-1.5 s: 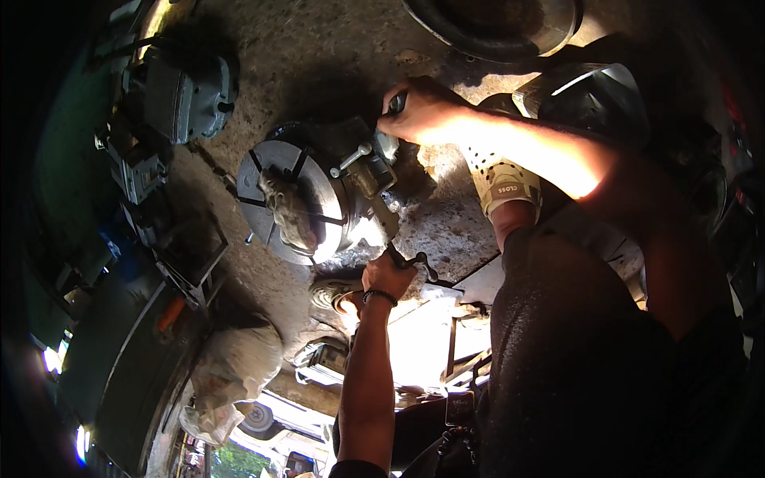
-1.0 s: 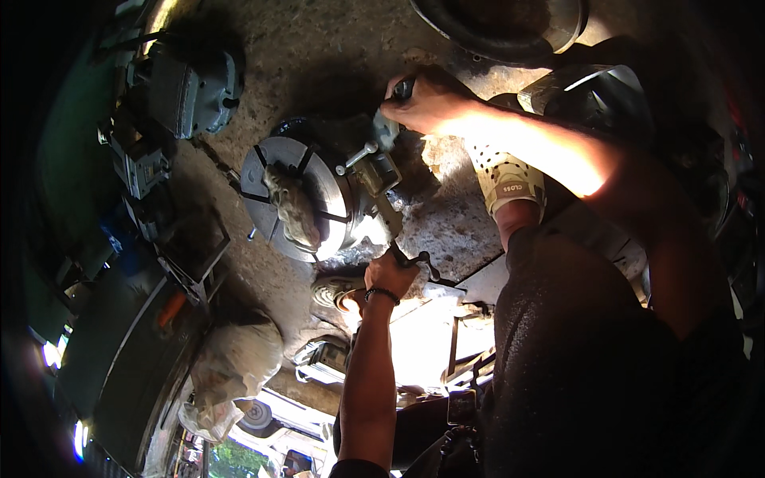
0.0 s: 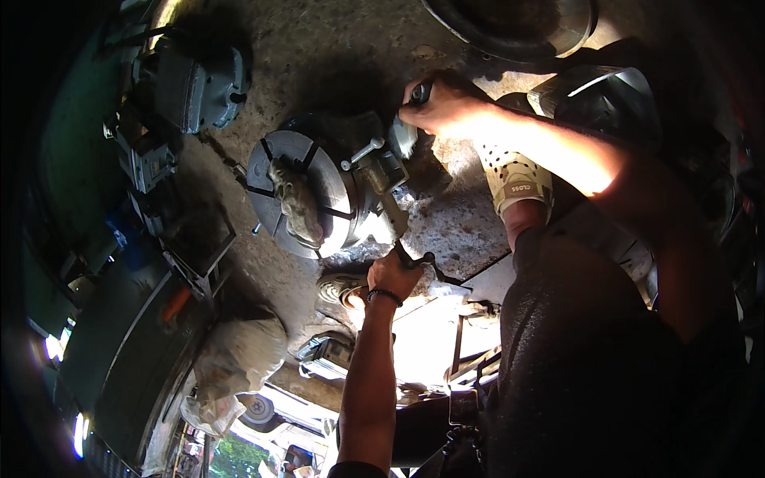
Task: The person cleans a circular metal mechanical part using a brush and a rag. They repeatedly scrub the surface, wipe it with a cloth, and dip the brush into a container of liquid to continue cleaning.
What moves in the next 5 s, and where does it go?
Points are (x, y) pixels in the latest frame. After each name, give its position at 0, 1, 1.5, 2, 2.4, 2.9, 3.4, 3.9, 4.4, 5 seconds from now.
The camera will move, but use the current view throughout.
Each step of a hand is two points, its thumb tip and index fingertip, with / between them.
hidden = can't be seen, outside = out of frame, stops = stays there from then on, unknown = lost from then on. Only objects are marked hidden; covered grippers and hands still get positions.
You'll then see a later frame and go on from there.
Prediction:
paintbrush with yellow and black handle: (408, 122) (397, 105) (395, 99) (417, 142) (396, 109) (367, 70) (402, 120) (423, 174) (439, 144) (457, 100)
left hand: (421, 267)/(406, 264) (425, 264)/(408, 261) (427, 264)/(407, 261) (426, 265)/(407, 262) (425, 265)/(406, 263) (424, 265)/(406, 262) (425, 265)/(407, 263) (423, 264)/(407, 260) (420, 256)/(409, 247) (423, 251)/(408, 244)
right hand: (398, 111)/(410, 112) (396, 128)/(403, 102) (395, 110)/(403, 104) (411, 132)/(420, 133) (392, 109)/(398, 106) (370, 80)/(373, 68) (389, 113)/(406, 107) (420, 172)/(422, 156) (450, 133)/(450, 131) (480, 83)/(468, 85)

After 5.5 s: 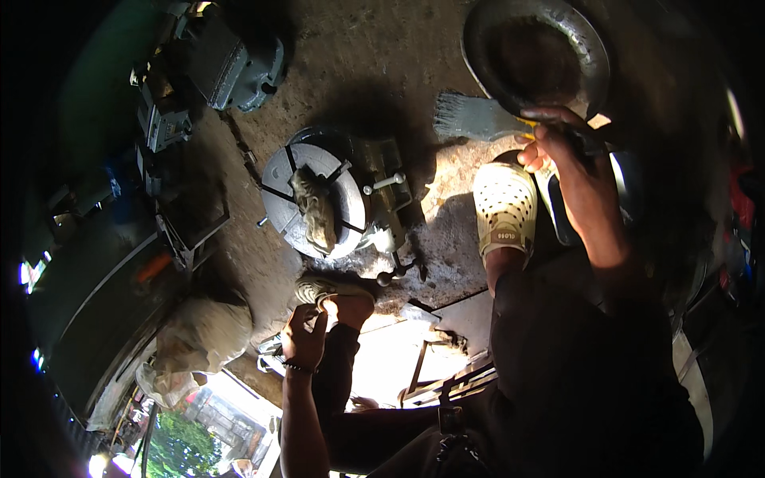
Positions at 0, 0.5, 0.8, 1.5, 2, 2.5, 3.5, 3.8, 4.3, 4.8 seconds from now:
paintbrush with yellow and black handle: (500, 122) (544, 143) (526, 117) (352, 12) (207, 133) (198, 180) (168, 331) (190, 421) (346, 451) (344, 353)
round slotted metal rotary table: (327, 197) (327, 197) (327, 197) (327, 197) (327, 197) (327, 197) (327, 197) (327, 197) (327, 197) (339, 170)
left hand: (326, 313)/(317, 306) (370, 277)/(362, 276) (322, 269)/(314, 272) (248, 313)/(250, 312) (275, 324)/(275, 322) (275, 312)/(283, 310) (214, 339)/(222, 328) (172, 423)/(171, 412) (235, 380)/(248, 364) (384, 254)/(385, 252)
right hand: (538, 130)/(524, 115) (588, 150)/(577, 138) (574, 115)/(566, 114) outside (166, 154)/(179, 132) (148, 217)/(166, 186) (148, 426)/(138, 378) outside/(177, 461) outside (368, 446)/(375, 388)

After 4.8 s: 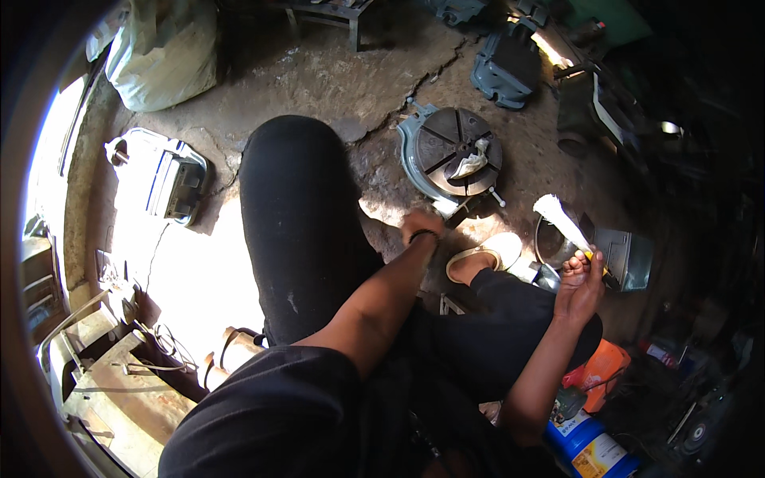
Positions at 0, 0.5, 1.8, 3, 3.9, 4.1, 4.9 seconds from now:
paintbrush with yellow and black handle: (574, 234) (552, 188) (551, 183) (555, 178) (564, 196) (559, 192) (520, 135)
round slotted metal rotary table: (453, 155) (453, 158) (454, 166) (459, 162) (449, 171) (454, 170) (375, 145)
left hand: (435, 213)/(421, 212) (430, 206)/(415, 206) (419, 223)/(421, 228) (442, 239)/(442, 244) (450, 245)/(442, 251) (462, 235)/(443, 239) (439, 290)/(442, 270)
right hand: (601, 256)/(589, 248) (582, 204)/(577, 195) (589, 191)/(578, 185) (595, 188)/(583, 181) (595, 211)/(586, 208) (596, 203)/(585, 200) (536, 140)/(539, 135)

